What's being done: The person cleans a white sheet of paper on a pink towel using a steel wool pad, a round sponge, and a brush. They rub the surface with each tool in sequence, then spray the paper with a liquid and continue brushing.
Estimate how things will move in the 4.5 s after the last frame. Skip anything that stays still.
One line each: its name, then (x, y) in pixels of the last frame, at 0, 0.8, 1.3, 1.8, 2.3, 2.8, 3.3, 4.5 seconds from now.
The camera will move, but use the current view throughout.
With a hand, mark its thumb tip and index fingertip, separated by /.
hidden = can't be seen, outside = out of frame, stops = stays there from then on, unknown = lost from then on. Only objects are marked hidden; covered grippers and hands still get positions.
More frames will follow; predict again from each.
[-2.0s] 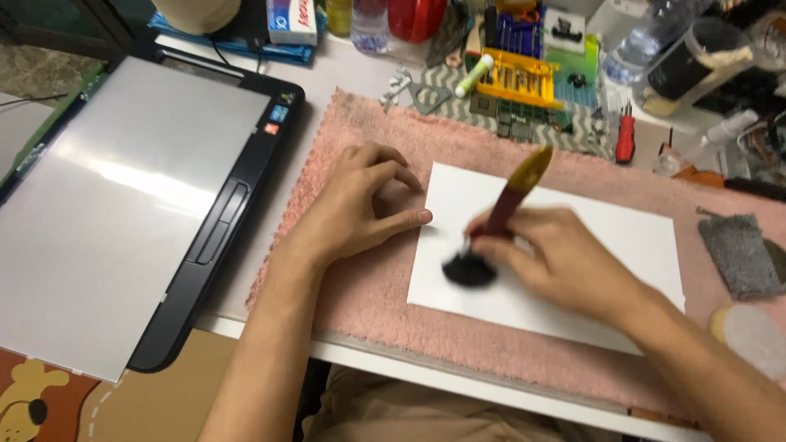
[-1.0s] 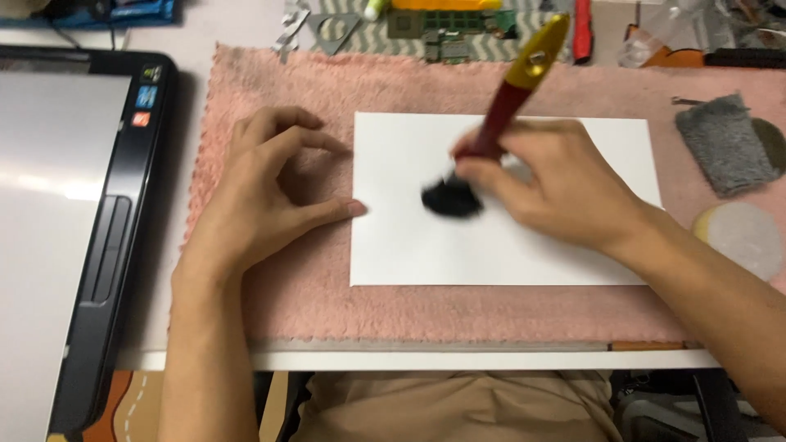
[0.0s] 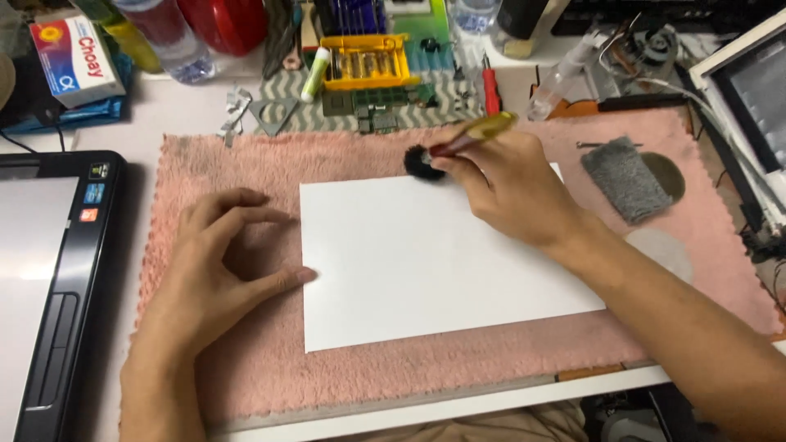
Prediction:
red and yellow handled brush with black bristles: (457, 144) (500, 143) (585, 281) (564, 176) (593, 228) (679, 96) (382, 156) (397, 156)
left hand: (309, 281)/(292, 225) (310, 281)/(292, 230) (312, 281)/(295, 231) (299, 281)/(284, 224) (296, 284)/(277, 224) (301, 279)/(284, 218) (321, 290)/(271, 184) (328, 293)/(277, 181)
right hand: (442, 162)/(433, 155) (482, 163)/(471, 151) (563, 306)/(543, 311) (550, 187)/(528, 176) (583, 244)/(556, 246) (614, 108)/(604, 99) (342, 179)/(335, 179) (355, 181)/(352, 193)

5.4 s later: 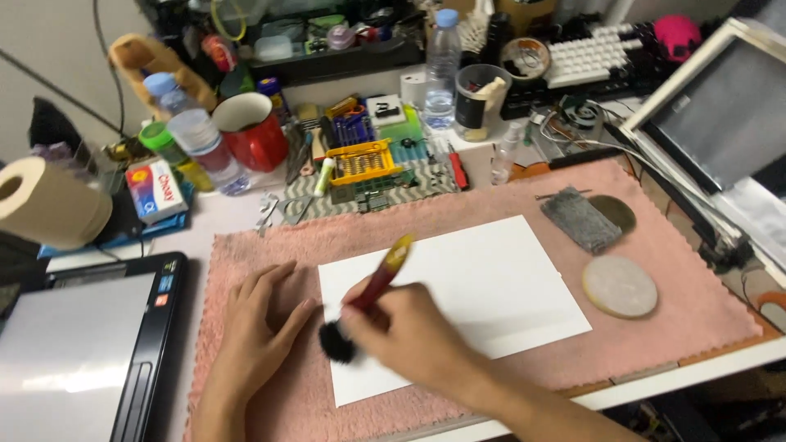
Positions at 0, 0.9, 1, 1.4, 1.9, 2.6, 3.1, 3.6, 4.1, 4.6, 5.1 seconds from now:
red and yellow handled brush with black bristles: (366, 298) (430, 320) (497, 303) (736, 234) (660, 256) (339, 217) (336, 224) (339, 235) (369, 225) (380, 225) (390, 224)
left hand: (313, 305)/(296, 266) (322, 323)/(280, 262) (309, 329)/(283, 256) (321, 319)/(284, 260) (327, 321)/(292, 267) (328, 317)/(293, 265) (324, 317)/(294, 264) (330, 309)/(299, 264) stops
right hand: (346, 313)/(340, 314) (419, 331)/(414, 338) (481, 310)/(478, 317) (715, 254)/(679, 253) (626, 297)/(639, 247) (312, 249)/(321, 244) (316, 256)/(348, 266) (314, 265)/(329, 277) (353, 257)/(374, 275) (367, 245)/(380, 258) (366, 254)/(385, 268)

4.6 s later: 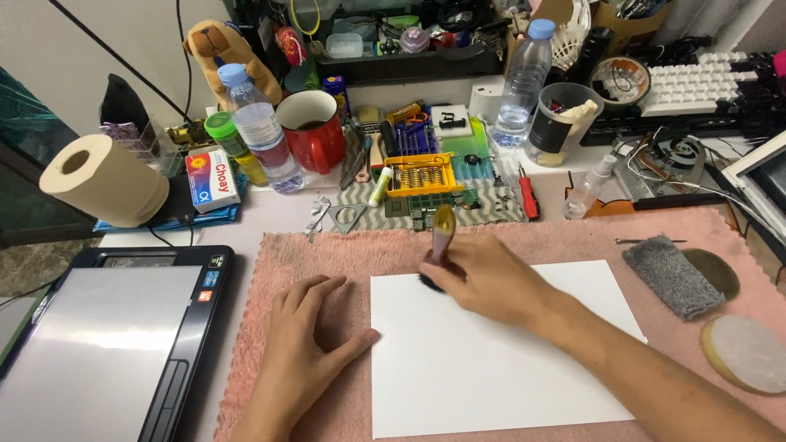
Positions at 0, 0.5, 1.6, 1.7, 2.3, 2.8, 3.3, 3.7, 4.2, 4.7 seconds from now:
red and yellow handled brush with black bristles: (438, 252) (451, 253) (496, 257) (500, 246) (518, 253) (546, 246) (562, 240) (563, 240) (572, 247) (574, 252)
right hand: (422, 272)/(433, 287) (421, 283)/(439, 301) (464, 283)/(465, 294) (476, 278)/(478, 289) (486, 280)/(486, 290) (515, 280)/(513, 291) (536, 263)/(545, 282) (541, 264)/(545, 274) (533, 269)/(531, 278) (538, 284)/(537, 295)

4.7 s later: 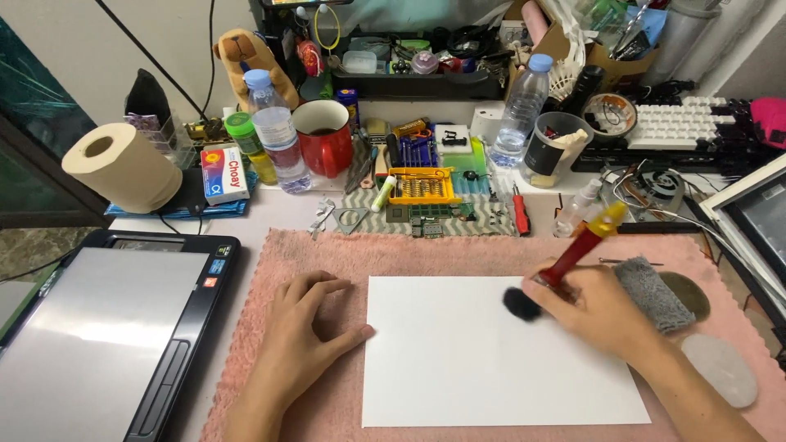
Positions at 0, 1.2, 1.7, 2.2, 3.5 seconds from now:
red and yellow handled brush with black bristles: (562, 264) (605, 259) (605, 265) (641, 297) (598, 289)
right hand: (528, 292)/(526, 303) (576, 275)/(623, 309) (572, 274)/(572, 283) (585, 314)/(573, 308) (558, 321)/(573, 347)

